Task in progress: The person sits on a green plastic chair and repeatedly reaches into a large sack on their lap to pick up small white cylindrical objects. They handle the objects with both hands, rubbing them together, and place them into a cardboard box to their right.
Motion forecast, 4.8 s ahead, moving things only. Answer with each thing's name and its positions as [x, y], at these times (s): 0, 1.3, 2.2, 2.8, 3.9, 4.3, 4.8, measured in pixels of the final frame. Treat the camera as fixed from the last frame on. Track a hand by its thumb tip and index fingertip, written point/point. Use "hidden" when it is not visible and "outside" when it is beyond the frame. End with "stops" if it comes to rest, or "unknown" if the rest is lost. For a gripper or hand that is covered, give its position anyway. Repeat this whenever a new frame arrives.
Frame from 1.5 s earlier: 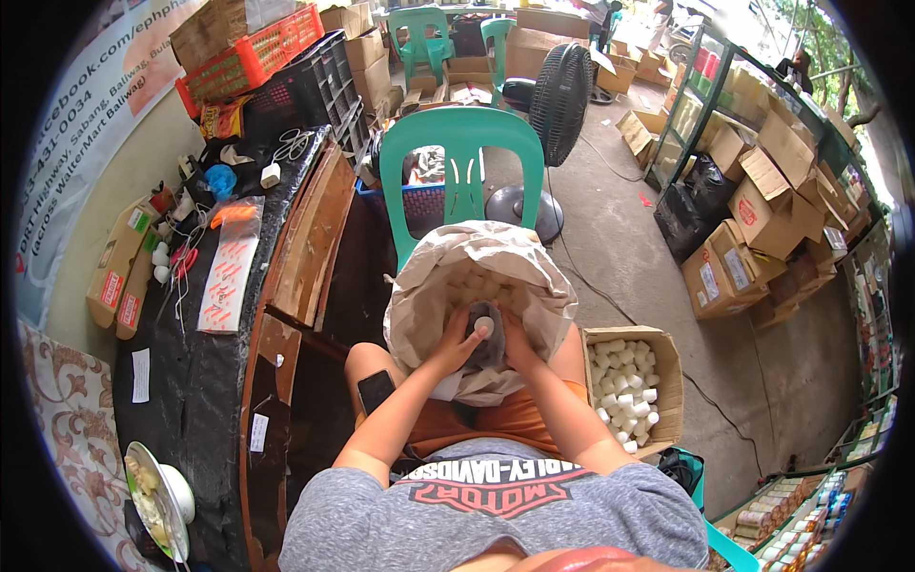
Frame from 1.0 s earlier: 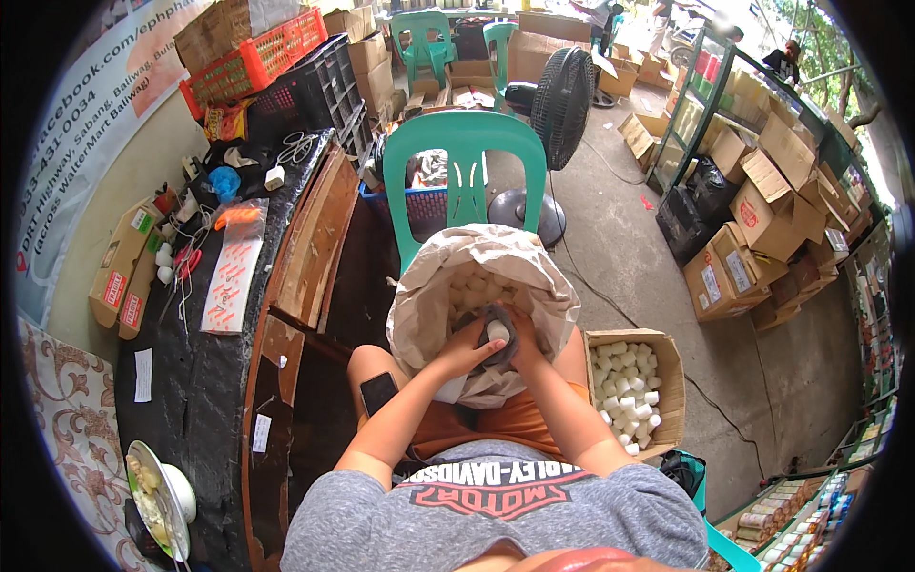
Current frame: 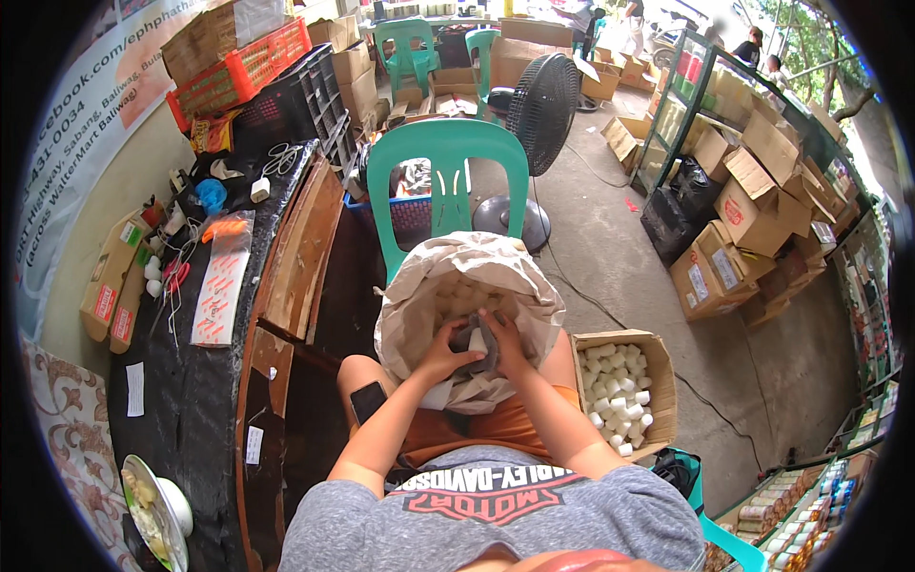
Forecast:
grey cloth: [480, 347] [464, 347] [473, 355] [460, 314] [461, 330] [468, 316] [468, 339]
small white cylindrical candle: [476, 342] [477, 351] [461, 339] [451, 329] [449, 338] [467, 340] [434, 305]
left hand: [482, 355]/[465, 320] [485, 367]/[477, 329] [469, 342]/[462, 337] [454, 325]/[454, 332] [464, 344]/[449, 325] [472, 354]/[465, 329] [446, 312]/[438, 308]
right hand: [485, 310]/[482, 314] [470, 316]/[466, 326] [469, 317]/[470, 324] [459, 329]/[456, 325] [458, 329]/[461, 323] [471, 316]/[473, 317] [490, 309]/[481, 314]

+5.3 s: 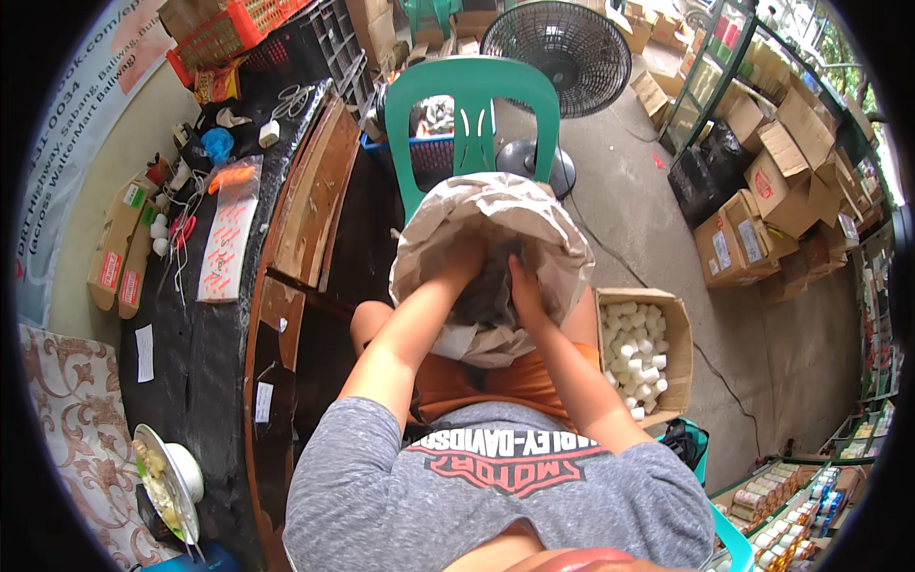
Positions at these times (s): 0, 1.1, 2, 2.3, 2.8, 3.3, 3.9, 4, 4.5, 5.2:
grey cloth: [489, 290] [491, 298] [499, 295] [486, 314] [496, 301] [504, 282] [487, 300] [484, 296] [471, 297] [495, 289]
small white cylindrical candle: hidden [476, 264] [481, 279] [486, 282] [494, 287] [483, 267] [478, 270] [472, 263] [475, 268] [481, 276]
left hand: [480, 245]/[481, 237] [483, 277]/[475, 253] [485, 287]/[481, 271] [465, 269]/[470, 279] [498, 301]/[478, 297] [489, 279]/[477, 265] [484, 279]/[475, 260] [473, 270]/[464, 257] [448, 262]/[467, 264] [467, 263]/[475, 268]
right hand: [512, 260]/[507, 262] [508, 257]/[490, 259] [511, 262]/[494, 259] [479, 279]/[469, 265] [505, 256]/[496, 274] [533, 254]/[509, 252] [508, 259]/[496, 259] [500, 261]/[494, 252] [478, 273]/[465, 260] [506, 258]/[484, 256]

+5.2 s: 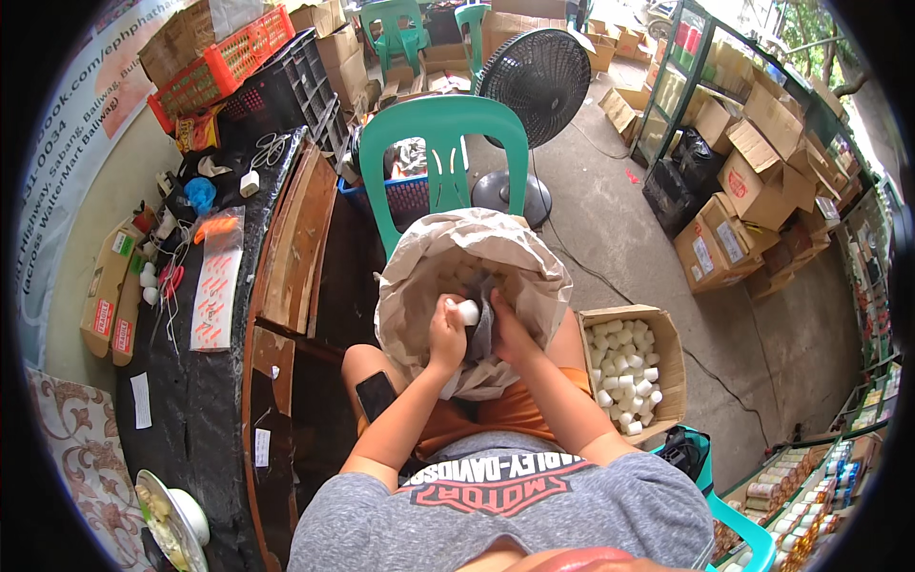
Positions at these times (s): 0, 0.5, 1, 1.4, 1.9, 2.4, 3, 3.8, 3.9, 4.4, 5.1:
grey cloth: [482, 323] [476, 334] [472, 317] [487, 331] [480, 330] [488, 336] [458, 338] [504, 327] [504, 327] [492, 336] [473, 332]
small white cylindrical candle: [466, 312] [464, 325] [468, 320] [472, 316] [476, 317] [480, 318] [486, 319] [494, 322] [491, 319] [483, 319] [479, 325]
left hand: [452, 301]/[461, 305] [454, 307]/[461, 308] [461, 306]/[464, 308] [481, 318]/[468, 305] [477, 327]/[470, 293] [477, 317]/[476, 302] [429, 301]/[447, 292] [497, 333]/[493, 299] [493, 329]/[489, 297] [486, 325]/[471, 309] [465, 309]/[469, 314]
right hand: [490, 292]/[469, 292] [478, 316]/[463, 311] [477, 294]/[472, 294] [485, 294]/[475, 303] [483, 296]/[474, 295] [494, 293]/[487, 298] [460, 320]/[453, 310] [520, 290]/[498, 297] [520, 290]/[497, 295] [508, 290]/[485, 299] [482, 300]/[466, 295]

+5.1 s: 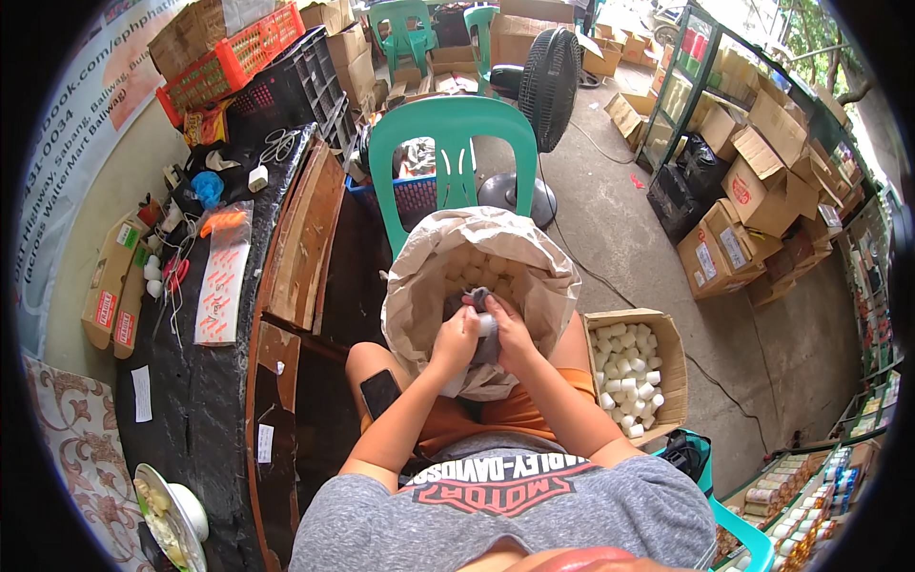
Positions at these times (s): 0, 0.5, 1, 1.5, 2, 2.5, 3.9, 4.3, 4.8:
grey cloth: [479, 332] [489, 329] [474, 340] [487, 327] [474, 347] [475, 330] [491, 324] [484, 314] [500, 319]
small white cylindrical candle: [485, 325] [474, 310] [457, 327] [477, 342] [594, 298] hidden hidden hidden hidden
small white cylindrical candle: hidden hidden hidden hidden hidden hidden [461, 285] [469, 298] [479, 314]
left hand: [472, 309]/[475, 314] [459, 301]/[469, 306] [456, 302]/[470, 314] [474, 316]/[485, 342] [530, 294]/[545, 289] [457, 299]/[455, 294] [462, 292]/[445, 283] [480, 328]/[467, 313] [485, 330]/[468, 308]
right hand: [489, 300]/[473, 294] [491, 300]/[471, 292] [471, 332]/[458, 313] [480, 317]/[475, 303] [486, 324]/[476, 314] [500, 325]/[494, 296] [512, 307]/[511, 293] [485, 300]/[476, 297] [498, 300]/[485, 304]

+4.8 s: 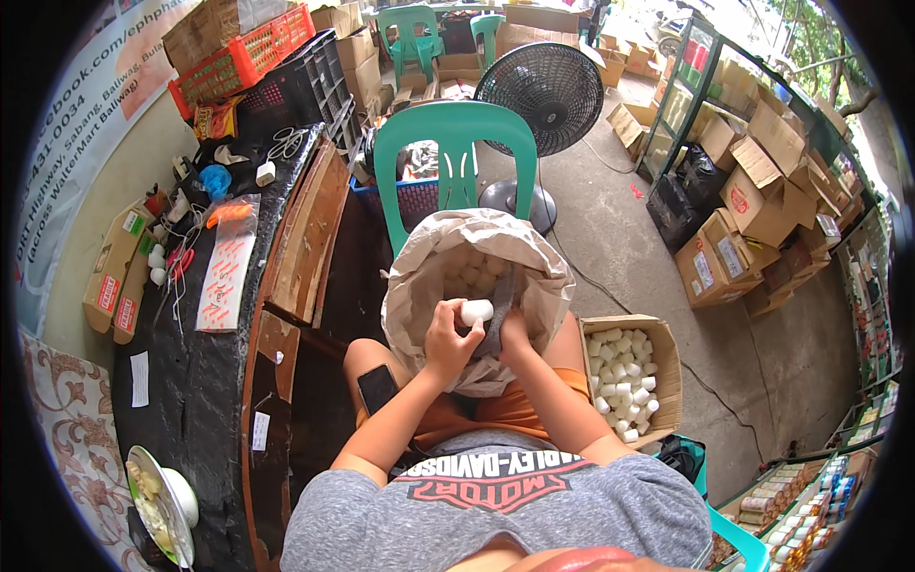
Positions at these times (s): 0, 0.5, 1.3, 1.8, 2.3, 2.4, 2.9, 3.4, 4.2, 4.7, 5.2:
grey cloth: [496, 319] [487, 322] [491, 322] [486, 332] [485, 326] [472, 326] [480, 327] [472, 309] [481, 319] [488, 320] [478, 325]
small white cylindrical candle: [476, 312] [484, 326] [464, 313] [480, 328] [470, 320] [460, 326] [478, 336] [476, 331] [471, 322] [466, 340] [461, 320]
left hand: [482, 327]/[466, 305] [484, 340]/[476, 305] [464, 312]/[462, 321] [481, 321]/[470, 335] [463, 310]/[473, 324] [454, 308]/[469, 328] [480, 320]/[483, 347] [476, 338]/[468, 324] [468, 317]/[477, 320] [462, 324]/[474, 342] [458, 312]/[474, 333]
right hand: [495, 300]/[482, 303] [490, 298]/[484, 298] [489, 304]/[478, 300] [502, 295]/[494, 303] [481, 303]/[482, 305] [467, 309]/[468, 314] [489, 300]/[484, 308] [474, 313]/[470, 308] [483, 312]/[475, 307] [480, 333]/[475, 319] [470, 323]/[467, 312]

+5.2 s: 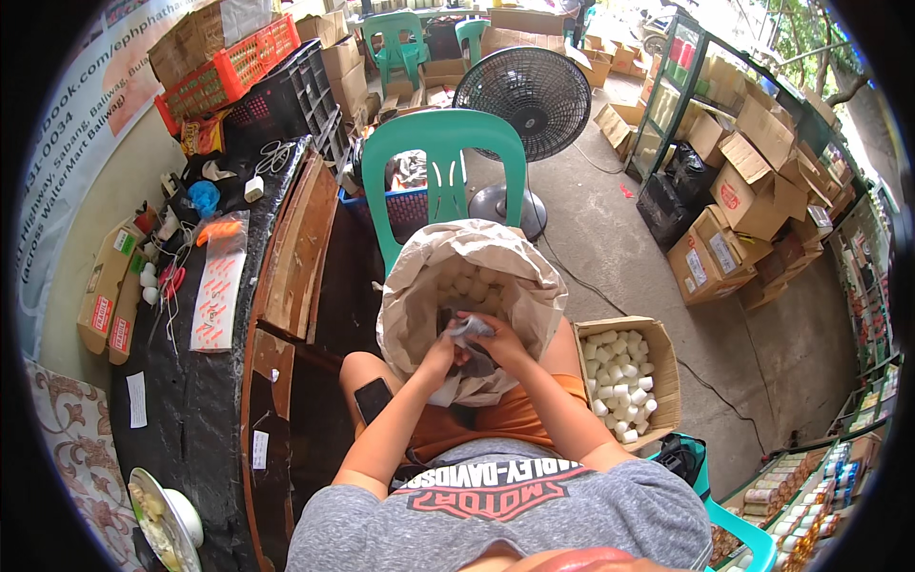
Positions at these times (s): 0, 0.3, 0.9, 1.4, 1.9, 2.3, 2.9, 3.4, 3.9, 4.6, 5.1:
grey cloth: [473, 335] [476, 320] [478, 323] [482, 329] [469, 331] [475, 335] [479, 331] [483, 329] [479, 321] [479, 327] [482, 318]
small white cylindrical candle: [456, 330] [457, 330] [458, 329] [458, 330] [578, 317] hidden hidden hidden hidden hidden hidden
small white cylindrical candle: hidden hidden hidden hidden hidden hidden hidden hidden hidden [465, 327] [434, 304]
left hand: [452, 322]/[469, 343] [458, 325]/[470, 345] [466, 333]/[464, 332] [465, 332]/[458, 325] [549, 329]/[541, 291] [465, 310]/[467, 302] [463, 307]/[464, 307] [461, 312]/[460, 306] [472, 325]/[460, 303] [476, 337]/[457, 324] [433, 307]/[426, 309]
right hand: [465, 333]/[462, 322] [468, 327]/[472, 315] [472, 324]/[472, 313] [473, 323]/[484, 312] [474, 326]/[478, 314] [474, 324]/[479, 313] [496, 324]/[505, 296] [495, 325]/[501, 294] [483, 321]/[475, 303] [485, 305]/[481, 311] [508, 283]/[508, 311]

